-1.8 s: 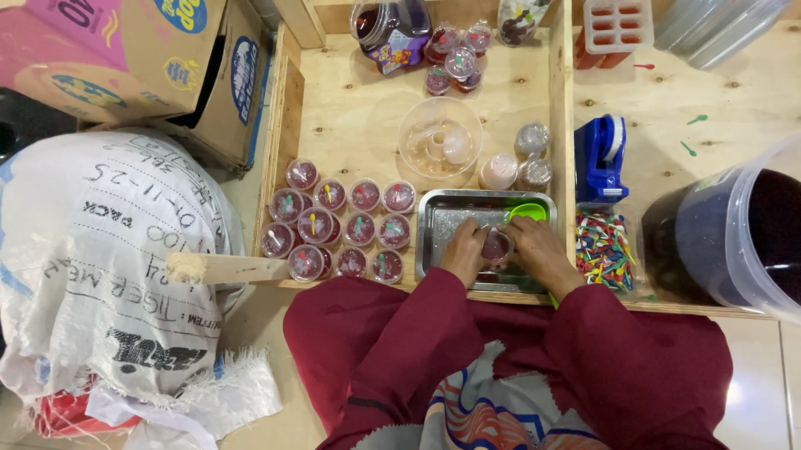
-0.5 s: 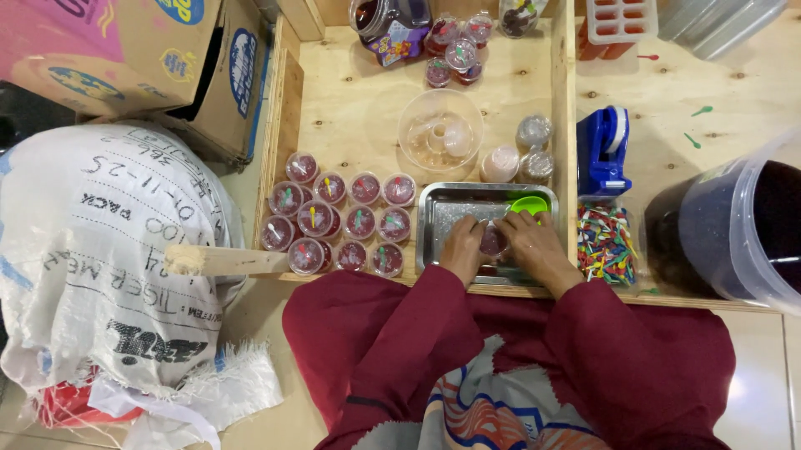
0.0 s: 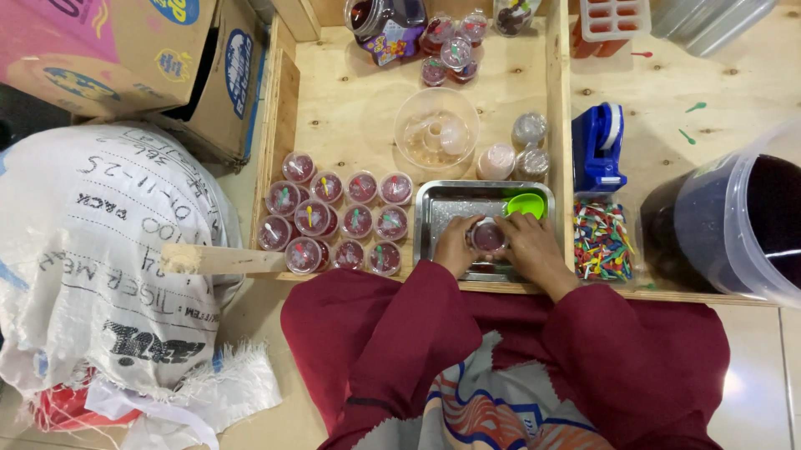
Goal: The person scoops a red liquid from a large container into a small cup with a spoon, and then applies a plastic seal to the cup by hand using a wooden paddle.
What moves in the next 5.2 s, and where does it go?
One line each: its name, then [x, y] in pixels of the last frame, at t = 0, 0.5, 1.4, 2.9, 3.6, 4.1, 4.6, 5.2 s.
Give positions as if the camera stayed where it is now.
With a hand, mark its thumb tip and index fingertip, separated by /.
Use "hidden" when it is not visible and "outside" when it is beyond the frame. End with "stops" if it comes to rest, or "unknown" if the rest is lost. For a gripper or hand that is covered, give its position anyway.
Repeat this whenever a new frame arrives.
tiny white plastic spoon: hidden hidden hidden hidden hidden [608, 230] [493, 230] [484, 231]
left hand: [491, 257]/[482, 217] [481, 230]/[481, 222] [483, 230]/[481, 223] [578, 250]/[596, 231] [580, 247]/[595, 228] [571, 233]/[580, 212] [475, 241]/[467, 218] [487, 245]/[480, 218]
right hand: [498, 257]/[496, 222] [495, 268]/[485, 242] [496, 252]/[487, 244] [595, 241]/[599, 231] [593, 243]/[598, 238] [601, 236]/[604, 223] [496, 232]/[496, 221] [494, 234]/[495, 227]

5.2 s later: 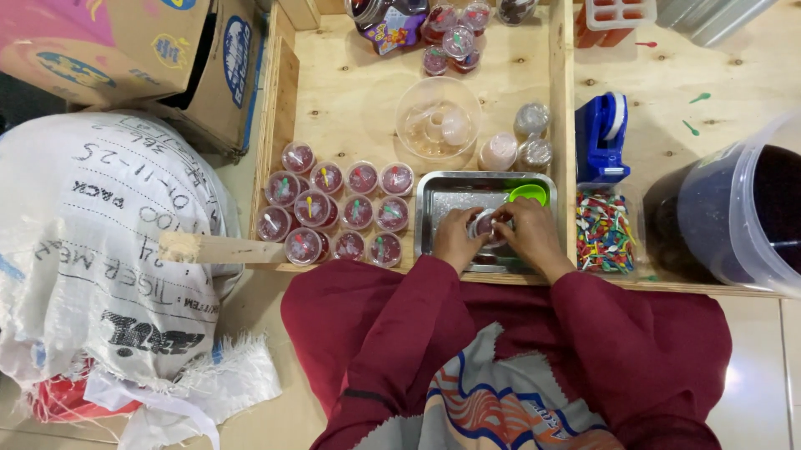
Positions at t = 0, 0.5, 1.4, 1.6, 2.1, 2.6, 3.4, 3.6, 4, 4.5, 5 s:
strip of clear tape: hidden hidden hidden hidden hidden hidden [587, 186] [575, 189] [517, 206] [498, 218] [492, 227]
left hand: [489, 238]/[482, 210] [485, 227]/[481, 205] [584, 212]/[597, 176] [583, 210]/[595, 176] [587, 203]/[594, 173] [584, 191]/[602, 174] [588, 189]/[585, 183] [572, 195]/[570, 187] [510, 208]/[505, 204] [493, 220]/[489, 216] [479, 226]/[470, 214]
right hand: [496, 226]/[498, 219] [511, 213]/[512, 206] [605, 168]/[614, 167] [609, 166]/[612, 168] [598, 178]/[593, 181] [600, 179]/[596, 183] [597, 186]/[592, 187] [581, 192]/[578, 192] [531, 207]/[527, 202] [507, 216]/[507, 216] [504, 230]/[506, 233]

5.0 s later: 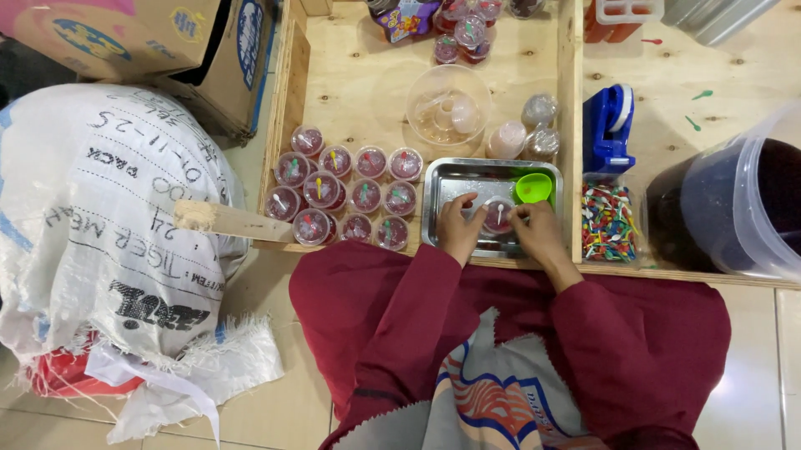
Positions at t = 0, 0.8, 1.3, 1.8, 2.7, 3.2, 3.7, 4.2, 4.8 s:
lidded plastic cup of red liquid: [497, 216] [497, 215] [498, 216] [499, 216] [389, 208] [359, 220] [346, 224] stops
tiny white plastic spoon: [499, 214] [499, 212] [498, 214] [499, 214] [387, 208] [358, 219] [343, 224] stops
left hand: [485, 209]/[476, 197] [497, 217]/[488, 204] [496, 217]/[488, 205] [491, 214]/[488, 203] [334, 207]/[333, 188] [326, 220]/[334, 212] [326, 215]/[331, 222] [326, 219]/[331, 216] [391, 242]/[388, 233]
right hand: [509, 214]/[511, 217] [507, 215]/[512, 219] [503, 217]/[515, 209] [509, 213]/[508, 208] [401, 201]/[404, 194] [371, 212]/[372, 205] [362, 217]/[362, 209] [362, 223]/[362, 210] [411, 237]/[411, 226]

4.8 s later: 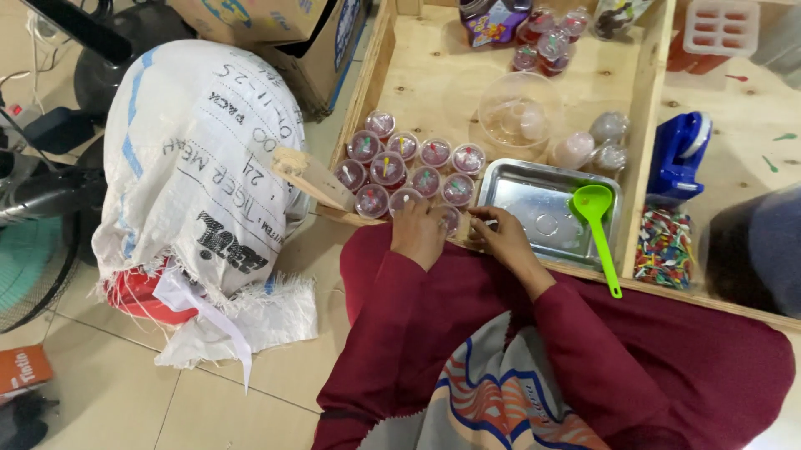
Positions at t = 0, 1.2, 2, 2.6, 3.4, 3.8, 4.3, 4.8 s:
open clear plastic cup: hidden [572, 152] [591, 158] [542, 210] [541, 211] [539, 210] outside outside
green plastic ladle: [599, 235] [599, 235] [599, 235] [603, 231] [620, 224] outside outside outside
left hand: [445, 226]/[444, 218] [562, 189]/[548, 145] [597, 193]/[569, 134] [557, 233]/[539, 184] [559, 230]/[540, 187] [561, 220]/[538, 184] outside outside
right hand: [466, 224]/[466, 215] [564, 161]/[586, 132] [608, 153]/[609, 144] [591, 282]/[619, 259] [645, 246]/[638, 235] outside outside outside

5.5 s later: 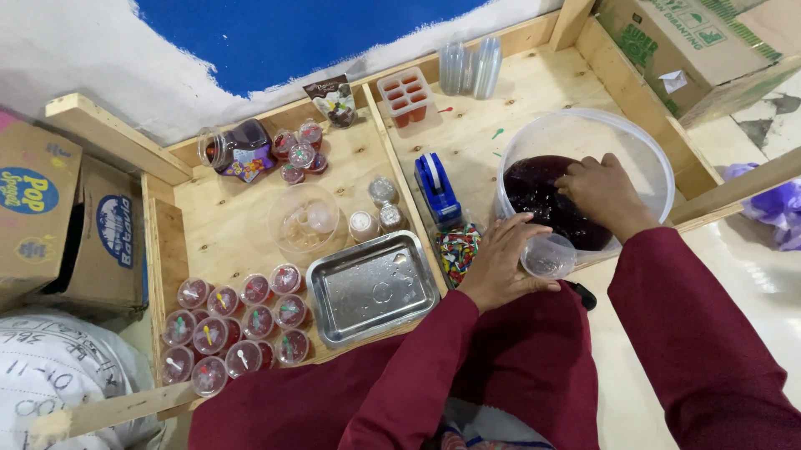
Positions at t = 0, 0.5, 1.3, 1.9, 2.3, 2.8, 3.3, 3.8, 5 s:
open clear plastic cup: [547, 256] [550, 257] [548, 198] [538, 203] stops
green plastic ladle: [580, 219] [574, 226] [603, 193] [651, 192] [633, 203] [609, 213] [622, 193] [613, 199] [603, 220]
left hand: [559, 288]/[551, 229] [561, 295]/[553, 234] [566, 217]/[538, 177] [556, 221]/[525, 186] stops
right hand: [557, 190]/[562, 186] [573, 214]/[565, 223] [611, 195]/[613, 195] [714, 188]/[684, 189] [697, 209]/[666, 207] [652, 242]/[635, 244] [655, 208]/[641, 210] [646, 194]/[628, 200] [641, 265]/[628, 268]

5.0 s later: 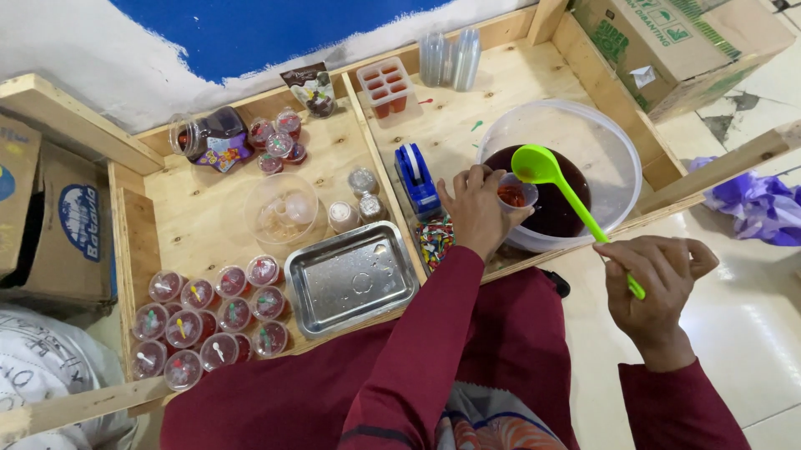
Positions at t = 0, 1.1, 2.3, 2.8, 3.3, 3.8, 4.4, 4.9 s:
green plastic ladle: [576, 206] [597, 186] [562, 210] [583, 187] [600, 187] [595, 196] [575, 207] [578, 189]
right hand: [611, 250]/[600, 253] [632, 187]/[617, 186] [596, 256]/[584, 257] [600, 197]/[595, 201] [645, 194]/[627, 189] [655, 229]/[626, 231] [608, 265]/[597, 258] [591, 201]/[590, 203]

